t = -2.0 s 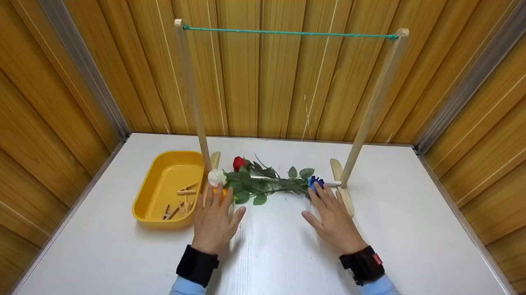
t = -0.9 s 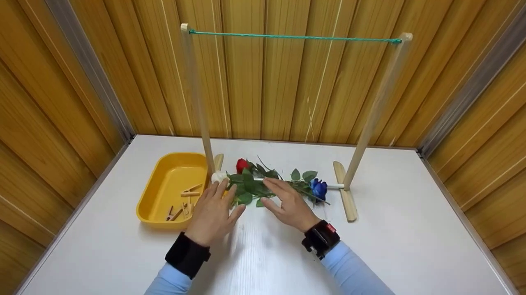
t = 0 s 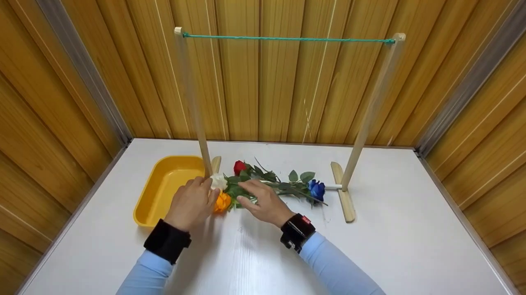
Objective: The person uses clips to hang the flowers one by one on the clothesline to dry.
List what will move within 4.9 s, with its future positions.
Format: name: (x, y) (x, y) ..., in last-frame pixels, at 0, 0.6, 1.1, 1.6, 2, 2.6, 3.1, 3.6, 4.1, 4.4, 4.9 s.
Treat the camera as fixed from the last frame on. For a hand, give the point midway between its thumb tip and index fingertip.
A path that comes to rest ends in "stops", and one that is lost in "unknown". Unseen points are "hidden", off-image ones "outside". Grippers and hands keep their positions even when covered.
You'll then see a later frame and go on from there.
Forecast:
left hand: (219, 189) (200, 191) (196, 202) (197, 202) (197, 198) (196, 194) (200, 187) (218, 179) (235, 185) (248, 189) (259, 195)
right hand: (241, 193) (232, 196) (223, 206) (214, 210) (213, 212) (214, 210) (219, 209) (230, 203) (241, 199) (246, 197) (256, 200)

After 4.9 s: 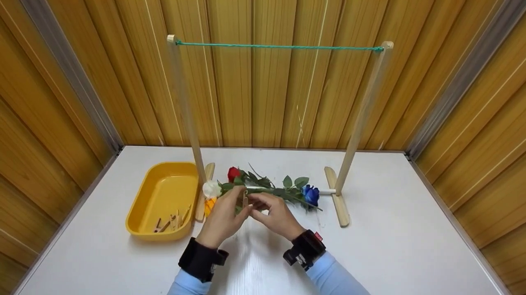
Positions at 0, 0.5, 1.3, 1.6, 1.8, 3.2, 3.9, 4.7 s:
large wooden clothespin: (245, 199) (251, 205) (256, 215) (255, 216) (255, 216) (256, 210) stops
left hand: (254, 201) (259, 206) (261, 216) (260, 214) (261, 216) (258, 214) stops
right hand: (251, 206) (257, 211) (263, 209) (261, 213) (261, 213) (308, 202) (306, 205) (299, 190)

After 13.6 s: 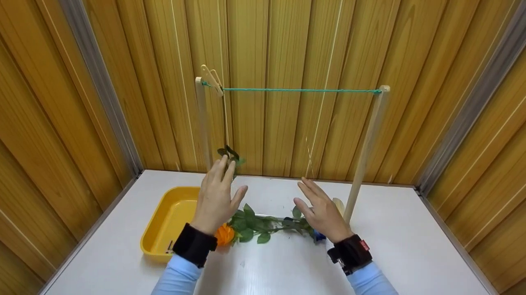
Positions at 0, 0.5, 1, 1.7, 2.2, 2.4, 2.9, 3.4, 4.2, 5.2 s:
left hand: (244, 176) (250, 207) (253, 228) (249, 232) (238, 227) (231, 225) (214, 225) (198, 229) (194, 241) (201, 236)
right hand: (302, 194) (304, 213) (303, 227) (293, 237) (277, 236) (269, 234) (246, 231) (236, 233) (222, 238) (222, 240)

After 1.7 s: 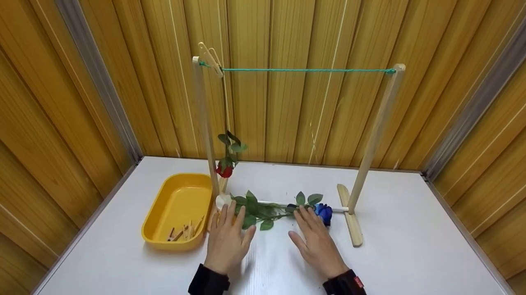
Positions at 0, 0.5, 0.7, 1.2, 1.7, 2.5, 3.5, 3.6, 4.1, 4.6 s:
wooden clothespin: (188, 231) (188, 231) (188, 231) hidden hidden hidden hidden hidden (193, 213) (198, 207)
left hand: (252, 219) (241, 215) (234, 212) (216, 212) (200, 217) (196, 228) (203, 223) (204, 222) (205, 212) (209, 206)
right hand: (297, 224) (281, 224) (272, 222) (249, 219) (239, 220) (225, 226) (224, 228) (225, 228) (228, 229) (230, 225)

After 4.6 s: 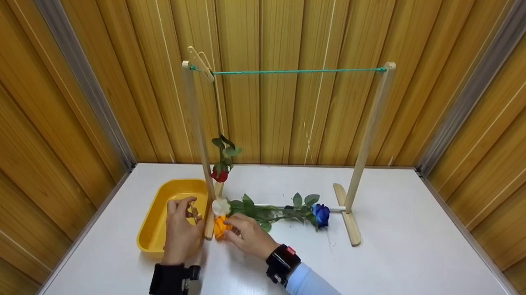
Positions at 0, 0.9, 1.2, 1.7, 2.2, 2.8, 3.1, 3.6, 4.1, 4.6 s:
wooden clothespin: (194, 213) (240, 213) (249, 217) (254, 219) (255, 220) (253, 219) (250, 216) stops
left hand: (205, 211) (248, 215) (257, 217) (262, 220) (262, 221) (260, 218) stops
right hand: (227, 230) (252, 224) (257, 227) (261, 230) (265, 236) (270, 237) (287, 225) (303, 218) (308, 219) (314, 215)

